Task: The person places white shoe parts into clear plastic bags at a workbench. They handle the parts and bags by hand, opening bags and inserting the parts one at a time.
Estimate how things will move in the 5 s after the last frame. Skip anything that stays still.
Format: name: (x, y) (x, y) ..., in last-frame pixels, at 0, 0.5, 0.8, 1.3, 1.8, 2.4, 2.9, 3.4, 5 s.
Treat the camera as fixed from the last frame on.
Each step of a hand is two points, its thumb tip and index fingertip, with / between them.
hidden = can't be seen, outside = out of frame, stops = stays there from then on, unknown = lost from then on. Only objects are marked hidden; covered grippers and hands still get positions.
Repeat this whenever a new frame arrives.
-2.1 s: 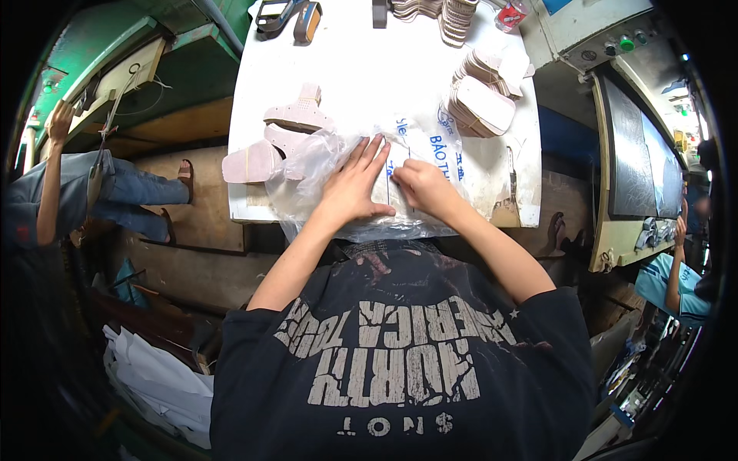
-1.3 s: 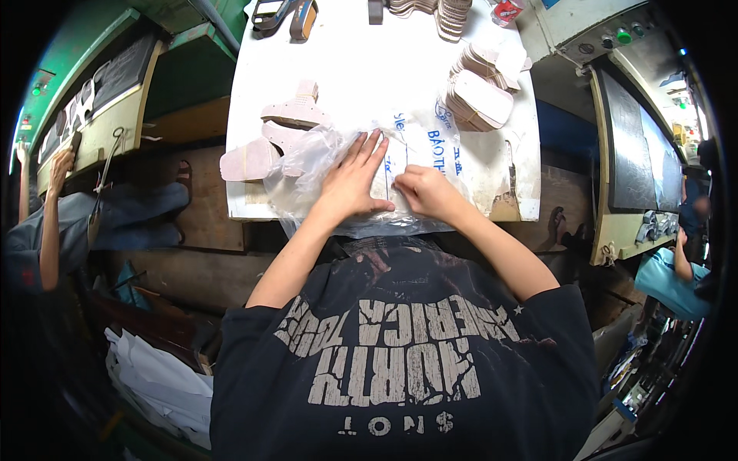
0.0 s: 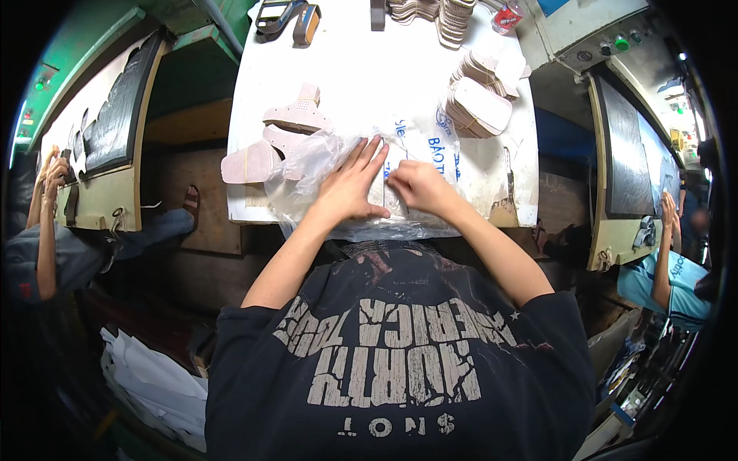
clear plastic bag with blue writing: (385, 187) (387, 186) (387, 185) (386, 184) hidden hidden (384, 181) (392, 172) (398, 174)
right hand: (392, 181)/(396, 179) (393, 166)/(396, 165) (390, 175)/(392, 172) (391, 167)/(391, 164) (386, 177)/(390, 175) (388, 187)/(388, 184) (392, 177)/(393, 173) (416, 171)/(415, 170) (407, 158)/(404, 160)

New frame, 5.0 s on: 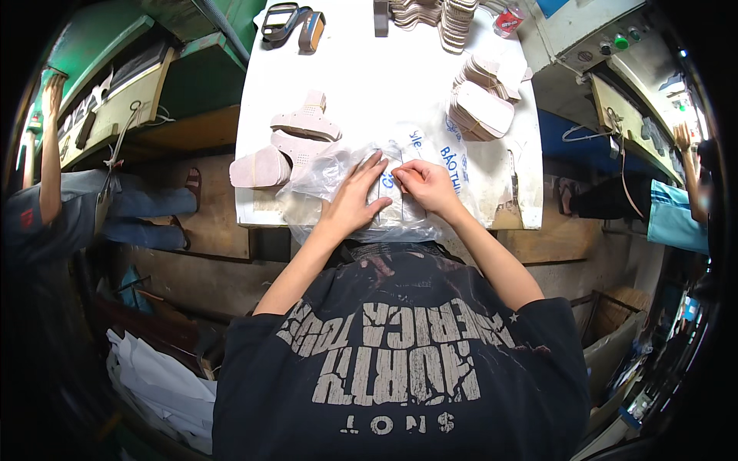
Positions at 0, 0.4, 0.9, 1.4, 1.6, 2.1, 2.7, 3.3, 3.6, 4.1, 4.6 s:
clear plastic bag with blue writing: (391, 188) (388, 177) (388, 188) (393, 179) (396, 189) (402, 191) (398, 192) (397, 181) (408, 159) (411, 153) (405, 161)
left hand: (387, 200)/(384, 162) (385, 202)/(385, 156) (391, 202)/(390, 157) (396, 208)/(394, 158) (393, 213)/(390, 162) (397, 216)/(400, 161) (392, 213)/(395, 158) (392, 210)/(384, 153) stops
right hand: (400, 171)/(398, 175) (390, 188)/(394, 186) (392, 183)/(392, 177) (397, 193)/(397, 191) (405, 177)/(405, 176) (402, 184)/(405, 181) (399, 182)/(402, 179) (405, 166)/(406, 167) (396, 181)/(395, 175) (390, 177)/(389, 172) (386, 189)/(387, 181)

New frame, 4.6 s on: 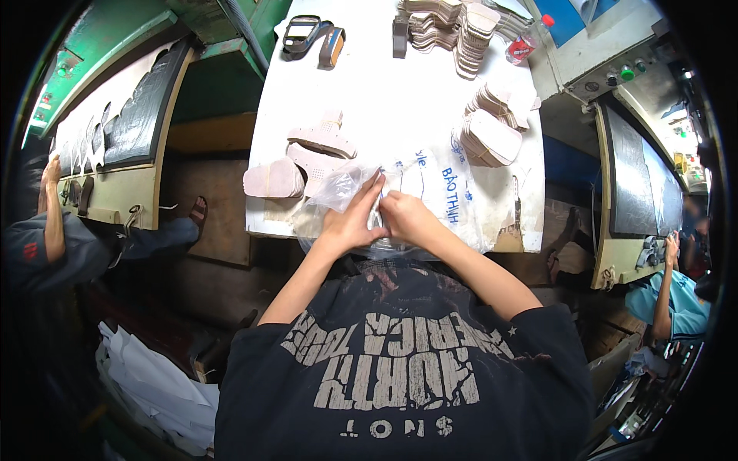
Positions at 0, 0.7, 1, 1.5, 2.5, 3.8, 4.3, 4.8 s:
clear plastic bag with blue writing: (402, 188) (395, 183) (393, 186) (388, 190) (372, 210) (406, 186) (412, 184) (436, 229)
right hand: (383, 216)/(383, 207) (388, 210)/(381, 200) (390, 215)/(379, 203) (385, 217)/(375, 206) (379, 217)/(376, 206) (538, 58)/(536, 40) (487, 170)/(482, 171) (378, 266)/(381, 266)

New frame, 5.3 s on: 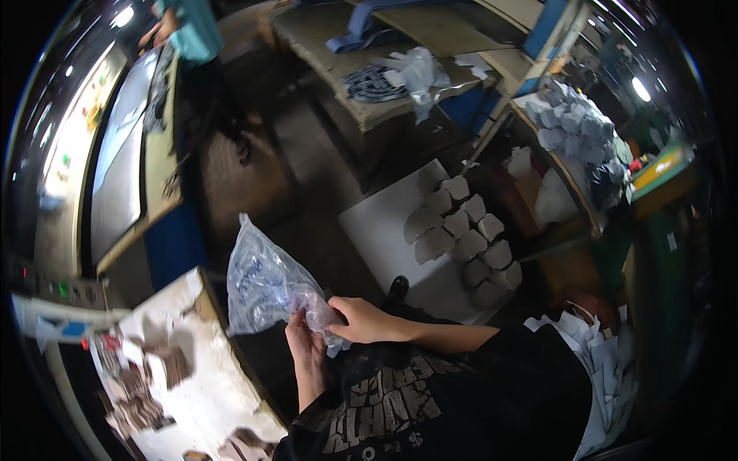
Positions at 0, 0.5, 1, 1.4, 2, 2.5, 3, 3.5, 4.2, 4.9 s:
clear plastic bag with blue writing: (272, 288) (418, 192) (451, 155) (503, 158) (534, 184) (533, 197) (528, 202) (532, 187) (551, 170) (527, 132)
banded bundles of white shoe parts: hidden hidden hidden (554, 98) (554, 98) (555, 102) (542, 98) (507, 94) (532, 157) (488, 160)
left hand: (300, 308)/(299, 293) (401, 210)/(402, 195) (413, 135)/(419, 136) (476, 145)/(489, 132) (538, 91)/(541, 95) (551, 91)/(547, 91) (536, 87)/(538, 93) (502, 77)/(508, 87) (538, 146)/(542, 156) (500, 153)/(501, 162)
right hand: (328, 327)/(330, 306) (444, 187)/(443, 192) (488, 147)/(491, 149) (528, 172)/(529, 177) (574, 192)/(574, 196) (568, 203)/(569, 208) (566, 210)/(568, 214) (570, 197)/(571, 200) (560, 164)/(551, 165) (532, 145)/(523, 155)

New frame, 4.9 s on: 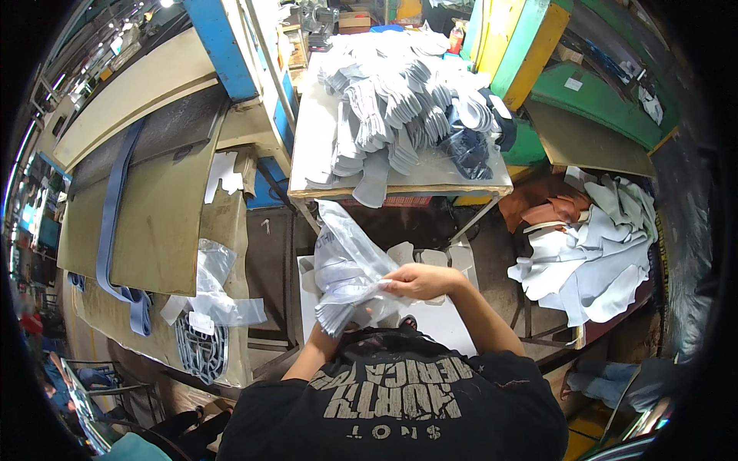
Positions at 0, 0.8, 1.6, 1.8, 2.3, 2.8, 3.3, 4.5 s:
clear plastic bag with blue writing: (352, 263) (383, 243) (412, 241) (408, 243) (417, 231) (420, 275) (416, 258) (418, 241)
banded stack of white shoe parts: (335, 72) (335, 72) (335, 72) (335, 72) (337, 73) (337, 71) (319, 58) (311, 226)
left hand: (345, 273)/(352, 266) (363, 271)/(351, 250) (322, 87)/(313, 81) (333, 78)/(316, 75) (329, 83)/(318, 72) (339, 80)/(329, 72) (319, 72)/(307, 66) (303, 239)/(301, 226)
right hand: (379, 290)/(377, 293) (431, 191)/(420, 197) (434, 186)/(435, 181) (435, 187)/(435, 184) (434, 194)/(440, 192) (437, 223)/(448, 211) (446, 212)/(454, 212) (427, 173)/(429, 174)

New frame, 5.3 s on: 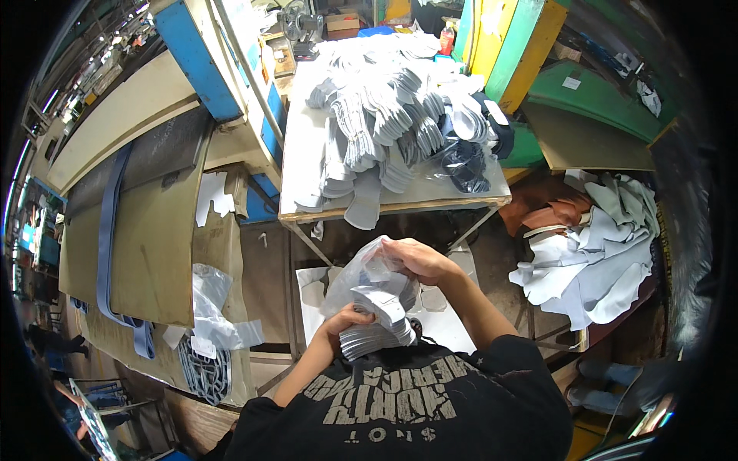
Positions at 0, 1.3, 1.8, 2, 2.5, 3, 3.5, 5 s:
clear plastic bag with blue writing: (367, 274) (358, 280) (370, 245) (373, 246) (378, 253) (380, 244) (386, 252) (374, 252)
left hand: (369, 314)/(383, 297) (314, 280)/(323, 271) (349, 199)/(354, 202) (350, 206)/(353, 211) (349, 223)/(346, 223) (367, 217)/(361, 210) (378, 222)/(375, 217) (350, 216)/(342, 217)
right hand: (383, 238)/(372, 259) (372, 262)/(363, 276) (437, 135)/(429, 136) (428, 60)/(430, 64) (403, 103)/(417, 102) (409, 95)/(409, 106) (417, 97)/(410, 99) (398, 86)/(401, 89)

